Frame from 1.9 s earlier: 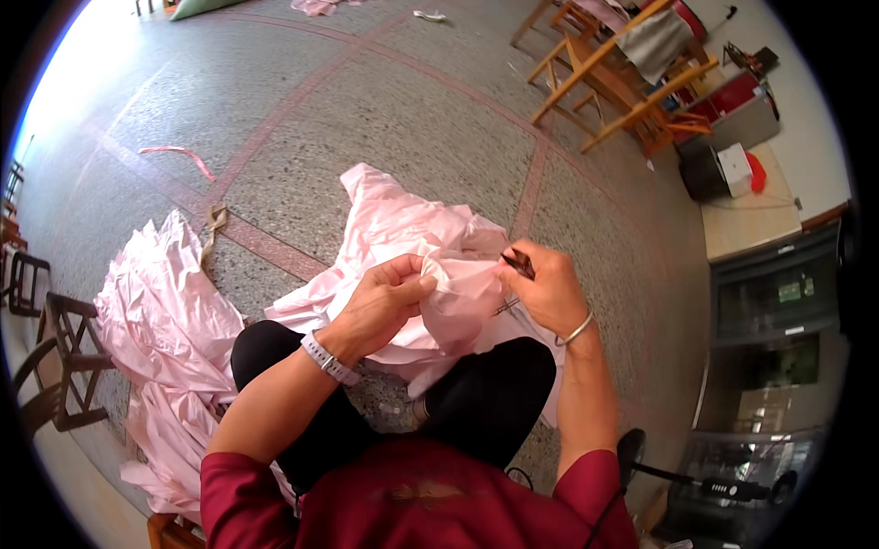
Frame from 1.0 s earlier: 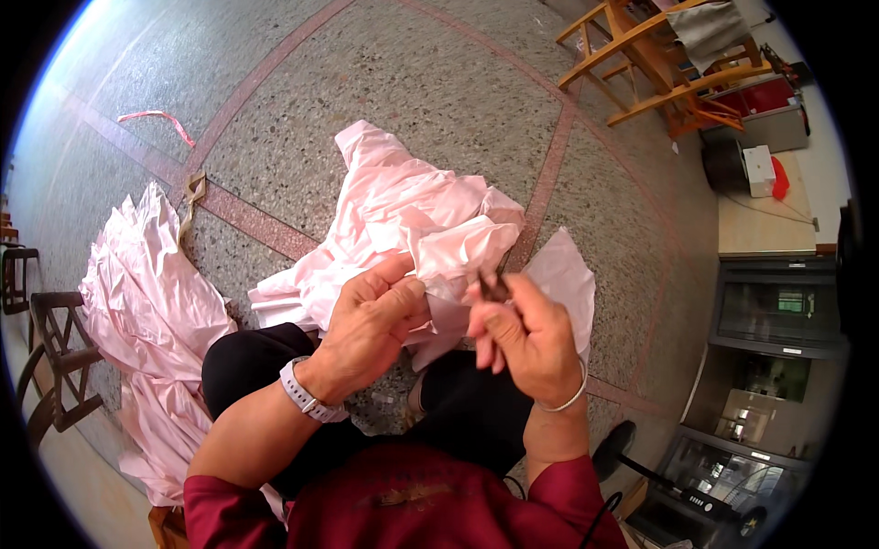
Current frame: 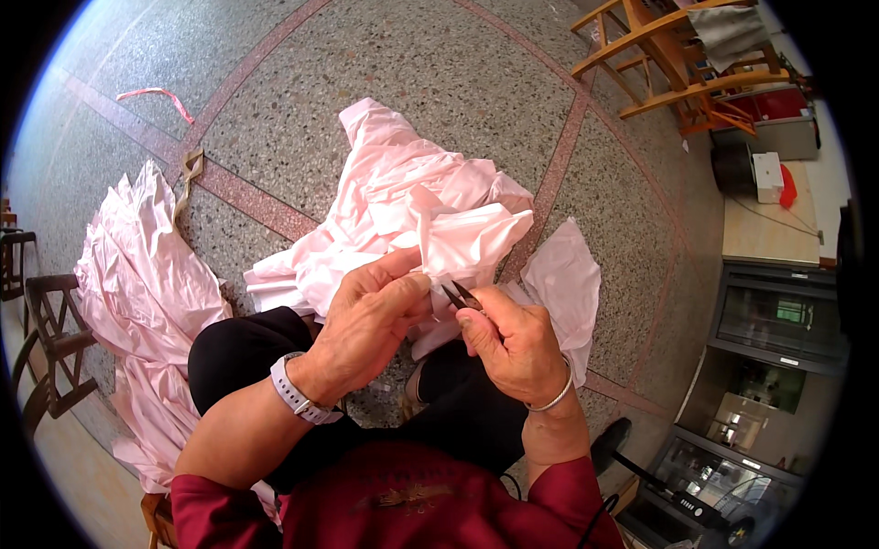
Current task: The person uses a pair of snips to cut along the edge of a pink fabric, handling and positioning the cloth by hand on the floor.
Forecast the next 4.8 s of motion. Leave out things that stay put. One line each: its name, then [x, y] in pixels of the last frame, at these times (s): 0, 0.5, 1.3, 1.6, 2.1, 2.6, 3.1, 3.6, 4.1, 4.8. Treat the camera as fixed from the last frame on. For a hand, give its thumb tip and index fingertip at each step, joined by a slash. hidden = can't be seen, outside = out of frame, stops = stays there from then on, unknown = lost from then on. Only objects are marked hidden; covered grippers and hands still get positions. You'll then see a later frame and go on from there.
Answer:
thread snips: [464, 299] [464, 298] [463, 269] [476, 270] [492, 265] [460, 292] [458, 294] [454, 295] [450, 293] [473, 276]
left hand: [427, 274]/[447, 252] [424, 279]/[445, 265] [434, 278]/[445, 263] [418, 284]/[421, 261] [435, 290]/[429, 292] [413, 262]/[427, 284] [415, 268]/[430, 284] [414, 269]/[428, 283] [413, 267]/[432, 281] [394, 259]/[411, 270]
right hand: [463, 312]/[461, 307] [459, 316]/[466, 305] [436, 288]/[439, 280] [451, 286]/[452, 268] [467, 280]/[469, 267] [460, 304]/[453, 287] [461, 308]/[455, 291] [456, 308]/[452, 291] [449, 305]/[448, 291] [468, 285]/[451, 285]

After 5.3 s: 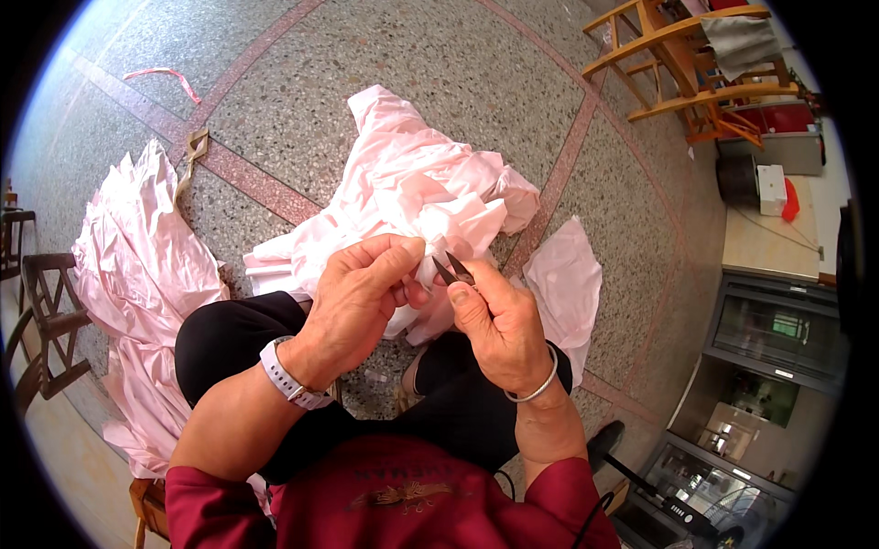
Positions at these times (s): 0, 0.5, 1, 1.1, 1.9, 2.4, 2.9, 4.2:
thread snips: [457, 276] [457, 276] [457, 278] [455, 278] [470, 265] [477, 243] [454, 260] [461, 276]
left hand: [412, 242]/[429, 260] [412, 245]/[426, 262] [412, 249]/[429, 264] [412, 250]/[429, 265] [402, 248]/[415, 264] [429, 269]/[439, 286] [412, 288]/[417, 272] [425, 311]/[423, 300]
right hand: [454, 290]/[449, 250] [456, 292]/[450, 254] [456, 291]/[453, 253] [454, 292]/[448, 254] [469, 273]/[455, 290] [455, 268]/[453, 241] [438, 288]/[428, 277] [442, 290]/[447, 284]

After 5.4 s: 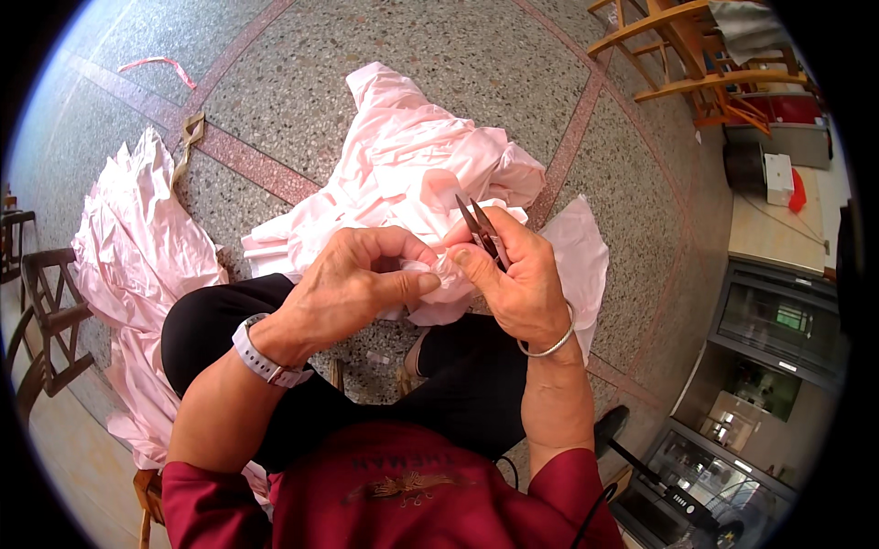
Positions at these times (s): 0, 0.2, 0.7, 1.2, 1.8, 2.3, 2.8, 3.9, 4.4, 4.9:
thread snips: [483, 233] [518, 200] [451, 259] [453, 260] [451, 257] [484, 242] [450, 258] [463, 250] stops
left hand: [434, 285]/[435, 278] [428, 272]/[429, 267] [421, 245]/[427, 241] [421, 246]/[428, 242] [423, 249]/[429, 247] [423, 254]/[427, 255] [422, 250]/[427, 251] [424, 244]/[429, 242] [418, 241]/[422, 246] [426, 253]/[429, 255]
right hand: [454, 256]/[454, 238] [480, 237]/[475, 220] [453, 273]/[438, 259] [454, 274]/[438, 256] [450, 269]/[440, 258] [474, 254]/[456, 264] [453, 275]/[438, 261] [459, 267]/[443, 273] [468, 261]/[459, 258] [453, 266]/[481, 240]

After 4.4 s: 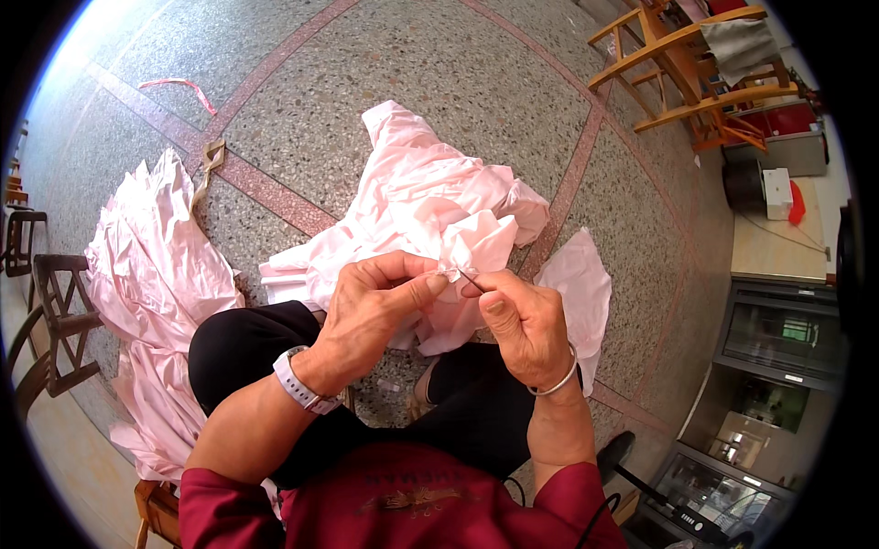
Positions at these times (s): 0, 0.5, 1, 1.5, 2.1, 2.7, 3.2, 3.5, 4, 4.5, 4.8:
thread snips: [472, 283] [472, 280] [466, 287] [464, 292] [480, 276] [491, 288] [500, 290] [498, 274] [506, 276] [486, 283] [547, 252]
pink fabric garment: [422, 220] [426, 219] [426, 221] [429, 220] [430, 221] [397, 222] [395, 225] [390, 225] [392, 226] [394, 227] [383, 214]
left hand: [437, 274]/[440, 278] [444, 285]/[446, 287] [445, 290]/[447, 293] [448, 293]/[447, 300] [461, 317]/[460, 315] [450, 315]/[451, 301] [453, 311]/[453, 303] [457, 307]/[455, 298] [473, 306]/[454, 295] [479, 336]/[464, 339] [455, 265]/[447, 283]
right hand: [483, 291]/[474, 290] [469, 296]/[492, 273] [460, 306]/[487, 287] [459, 306]/[485, 291] [476, 289]/[462, 265] [473, 303]/[481, 301] [480, 301]/[487, 297] [475, 288]/[482, 290] [481, 275]/[488, 278] [458, 285]/[464, 283] [509, 258]/[507, 248]

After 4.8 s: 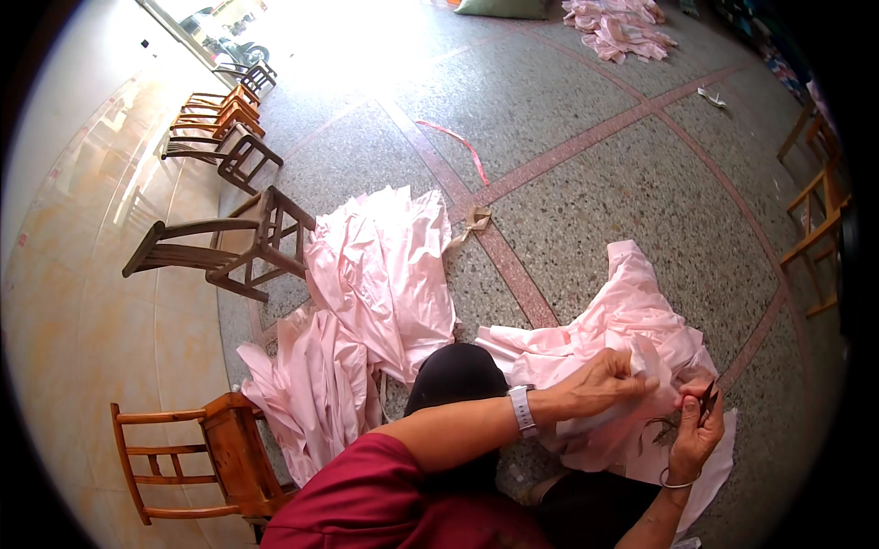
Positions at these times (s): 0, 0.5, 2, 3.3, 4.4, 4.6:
thread snips: [707, 402] [679, 403] [664, 389] [671, 391] [667, 401] [665, 403]
pink fabric garment: [621, 335] [621, 329] [632, 344] [634, 350] [632, 340] [631, 341]
left hand: [652, 388]/[639, 400] [651, 371]/[654, 384] [629, 340]/[638, 350] [629, 345]/[632, 330] [632, 385]/[634, 373] [628, 385]/[629, 377]
right hand: [682, 399]/[684, 391] [662, 395]/[667, 388] [640, 383]/[656, 374] [653, 392]/[657, 384] [650, 397]/[659, 391] [651, 395]/[656, 393]

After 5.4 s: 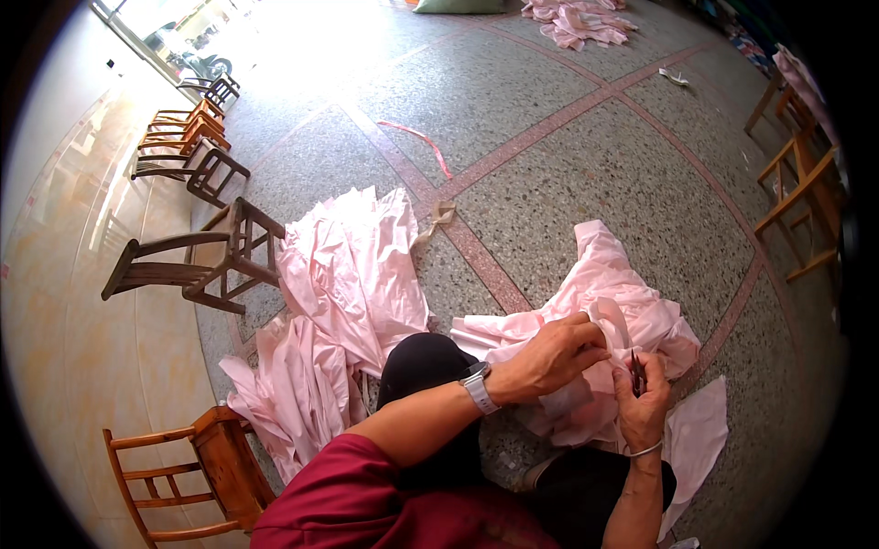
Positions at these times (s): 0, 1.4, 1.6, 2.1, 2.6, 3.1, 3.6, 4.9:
thread snips: [637, 375] [622, 371] [592, 359] [682, 352] [649, 351] [653, 356] [639, 373] [640, 358]
pink fabric garment: [604, 316] [618, 350] [624, 352] [630, 360] [618, 355] [613, 341] [596, 338] [607, 328]
left hand: [600, 357]/[598, 349] [548, 281]/[548, 294] [540, 274]/[548, 282] [540, 282]/[546, 296] [534, 285]/[542, 296] [553, 292]/[544, 298] [530, 274]/[524, 279] [600, 389]/[611, 372]
right hand: [618, 371]/[627, 365] [595, 374]/[607, 370] [572, 366]/[589, 359] [663, 352]/[658, 361] [624, 349]/[630, 339] [638, 356]/[641, 350] [618, 376]/[625, 379] [621, 357]/[622, 354]

